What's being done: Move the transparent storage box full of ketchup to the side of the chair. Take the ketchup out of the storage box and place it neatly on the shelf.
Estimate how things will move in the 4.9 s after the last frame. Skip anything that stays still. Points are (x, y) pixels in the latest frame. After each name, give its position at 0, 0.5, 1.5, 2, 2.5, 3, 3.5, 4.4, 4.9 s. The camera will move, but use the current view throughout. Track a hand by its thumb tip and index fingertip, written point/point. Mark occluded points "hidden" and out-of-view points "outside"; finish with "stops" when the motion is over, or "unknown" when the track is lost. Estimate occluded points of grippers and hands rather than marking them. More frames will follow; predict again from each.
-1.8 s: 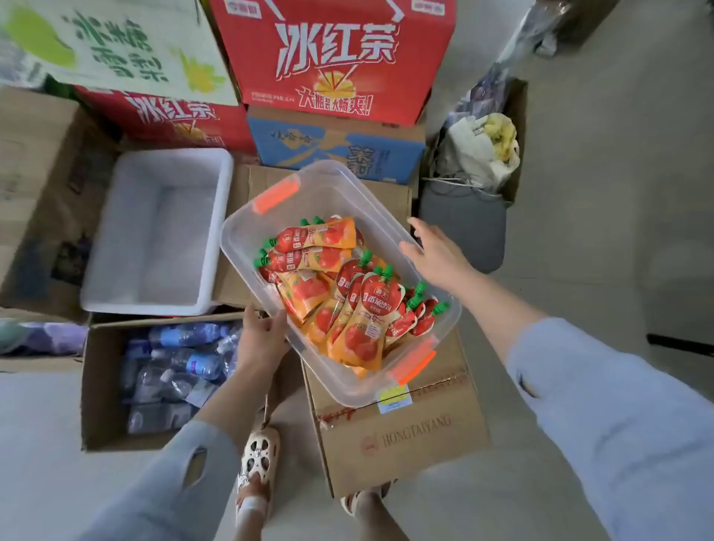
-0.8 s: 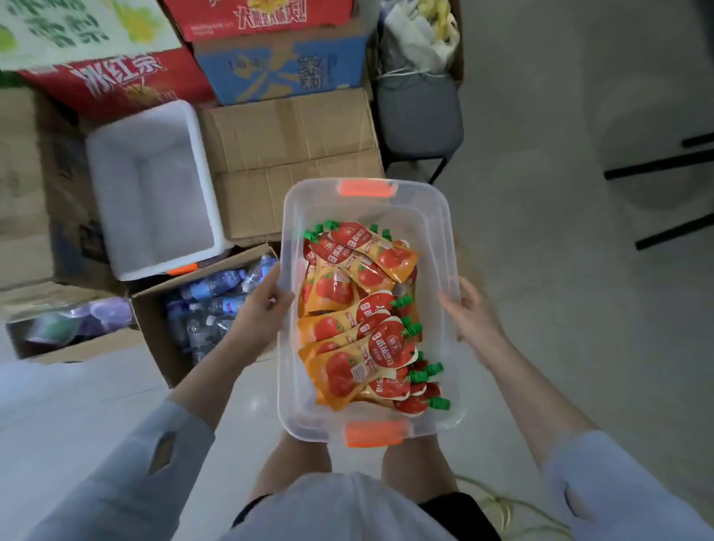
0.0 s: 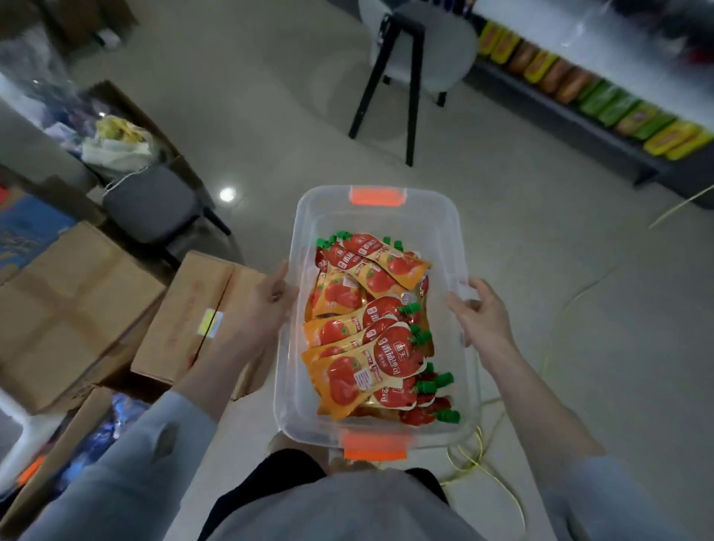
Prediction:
transparent storage box with orange latches: (377, 321) (530, 164) outside outside outside stops
red ketchup pouch with green cap: (387, 258) (387, 258) (387, 258) (387, 258) (387, 258) (396, 19) outside (410, 13) outside
red ketchup pouch with green cap: (365, 271) (365, 271) (365, 271) (365, 271) (365, 271) (365, 271) outside outside outside
left hand: (299, 283)/(298, 259) (467, 117)/(466, 102) outside outside outside outside outside/(405, 1) outside outside
right hand: (447, 292)/(456, 279) (596, 156)/(601, 155) outside outside outside outside outside outside outside

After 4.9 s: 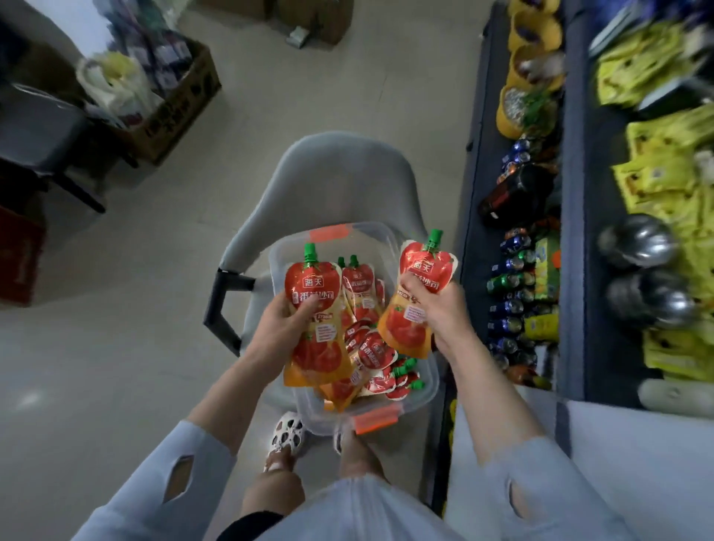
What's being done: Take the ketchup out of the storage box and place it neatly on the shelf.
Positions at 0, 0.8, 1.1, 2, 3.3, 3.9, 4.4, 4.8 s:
red ketchup pouch with green cap: (416, 297) outside outside outside outside stops
red ketchup pouch with green cap: (315, 321) outside outside outside outside outside stops
left hand: (319, 296)/(318, 292) outside outside outside outside outside (467, 381)/(484, 362) (328, 356)/(332, 334)

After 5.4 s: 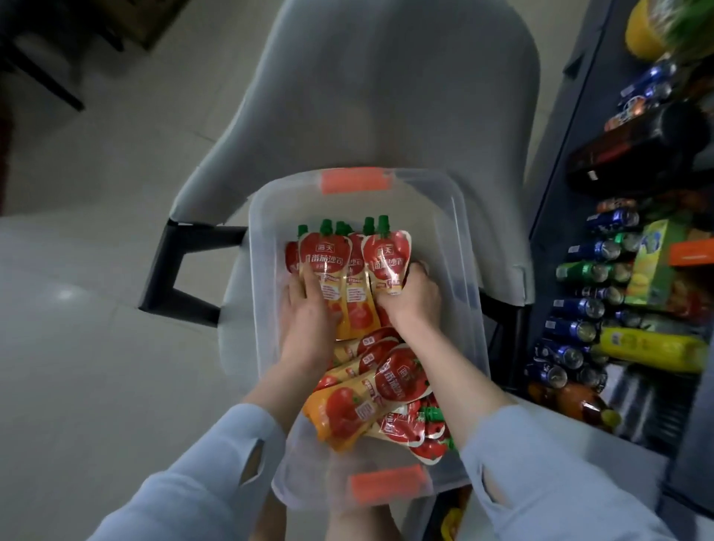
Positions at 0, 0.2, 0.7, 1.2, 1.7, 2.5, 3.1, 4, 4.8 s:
red ketchup pouch with green cap: (387, 271) (381, 281) (478, 328) outside hidden hidden hidden hidden hidden
red ketchup pouch with green cap: (326, 277) (333, 272) (359, 282) outside hidden hidden hidden hidden hidden
left hand: (335, 309)/(305, 257) (338, 308)/(306, 240) (384, 310)/(367, 285) outside unknown
right hand: (378, 291)/(400, 277) (377, 296)/(390, 277) (481, 301)/(471, 293) unknown

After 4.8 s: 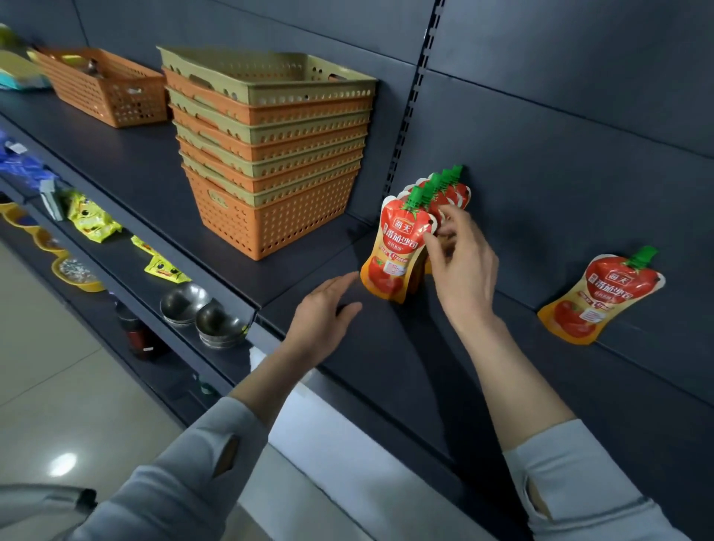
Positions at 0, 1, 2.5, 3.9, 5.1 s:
red ketchup pouch with green cap: outside outside outside (522, 292) (490, 233)
red ketchup pouch with green cap: hidden outside outside (378, 297) (466, 312)
left hand: (356, 303)/(356, 268) outside outside (380, 289)/(379, 274) (459, 307)/(452, 293)
right hand: (427, 231)/(441, 210) outside outside (523, 274)/(534, 273) (484, 276)/(478, 275)

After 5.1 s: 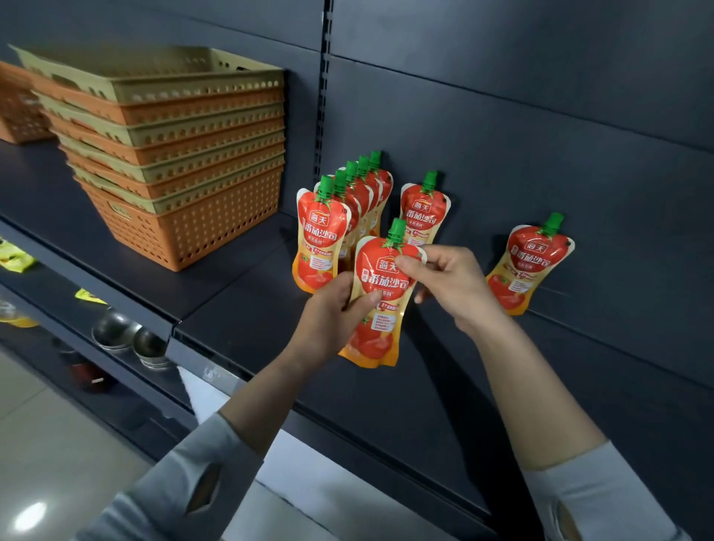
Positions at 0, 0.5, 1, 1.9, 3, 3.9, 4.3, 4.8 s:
red ketchup pouch with green cap: (380, 300) (411, 251) (406, 238) (418, 219) stops
left hand: (378, 296)/(373, 282) (398, 306)/(389, 270) (395, 291)/(385, 256) (198, 399)/(215, 379) outside outside outside outside
right hand: (399, 260)/(395, 261) (433, 218)/(430, 228) (430, 207)/(433, 199) (310, 349)/(310, 335) outside outside outside outside

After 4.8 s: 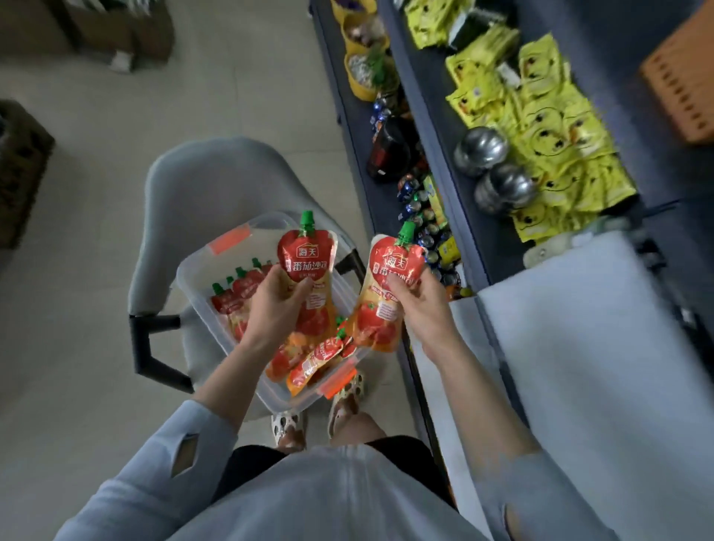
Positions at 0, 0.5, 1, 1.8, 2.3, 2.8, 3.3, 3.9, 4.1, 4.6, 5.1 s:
red ketchup pouch with green cap: (386, 292) (675, 301) outside outside outside outside outside outside outside hidden hidden
red ketchup pouch with green cap: (308, 281) (546, 243) outside outside outside outside outside outside outside hidden hidden
left hand: (310, 277)/(303, 274) (563, 237)/(546, 231) outside outside outside outside outside outside outside (381, 323)/(385, 310) (275, 333)/(263, 313)
right hand: (387, 275)/(393, 269) (706, 283)/outside outside outside outside outside outside outside outside (504, 328)/(499, 316) (305, 301)/(308, 285)

